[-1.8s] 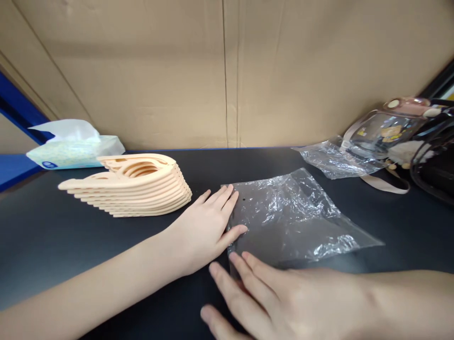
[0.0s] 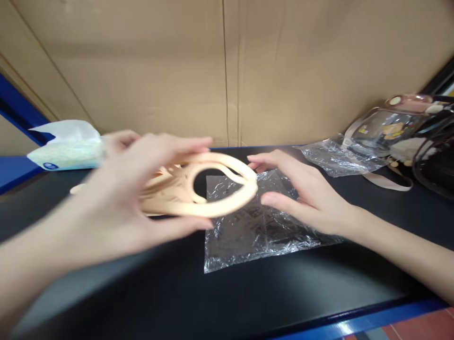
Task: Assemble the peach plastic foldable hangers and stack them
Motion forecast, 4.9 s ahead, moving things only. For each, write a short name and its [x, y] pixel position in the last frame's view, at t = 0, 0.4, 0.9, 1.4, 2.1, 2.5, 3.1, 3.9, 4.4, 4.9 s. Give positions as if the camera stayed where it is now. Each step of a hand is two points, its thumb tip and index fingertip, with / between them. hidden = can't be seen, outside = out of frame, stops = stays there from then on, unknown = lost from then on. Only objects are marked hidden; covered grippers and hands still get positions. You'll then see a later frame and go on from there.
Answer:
peach foldable hanger: [193, 186] [233, 215] [262, 198] [263, 194] [264, 190] [239, 192] [235, 191] [230, 194] stops
peach foldable hanger: hidden [135, 176] [135, 176] [135, 176] [135, 176] [135, 176] [135, 176] [135, 176] [135, 176] [145, 163]
left hand: [210, 220]/[209, 147] [250, 247]/[243, 192] [250, 241]/[239, 177] [239, 232]/[239, 193] [241, 236]/[245, 198] [241, 236]/[248, 201] [239, 237]/[244, 207] [227, 241]/[237, 223] unknown
right hand: [258, 205]/[250, 164] [252, 253]/[233, 183] [275, 215]/[255, 159] unknown

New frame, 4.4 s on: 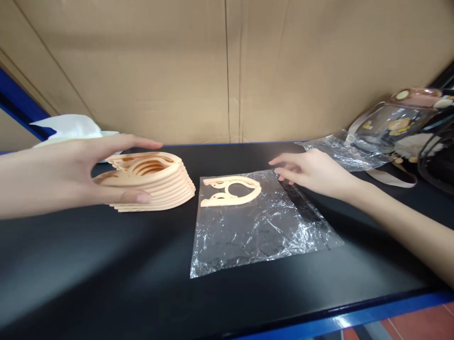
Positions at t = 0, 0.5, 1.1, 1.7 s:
peach foldable hanger: [136, 170] [145, 157] [233, 200] [246, 203]
right hand: [280, 171]/[271, 166] [277, 166]/[272, 161] [263, 191]/[252, 165] [263, 228]/[242, 170]

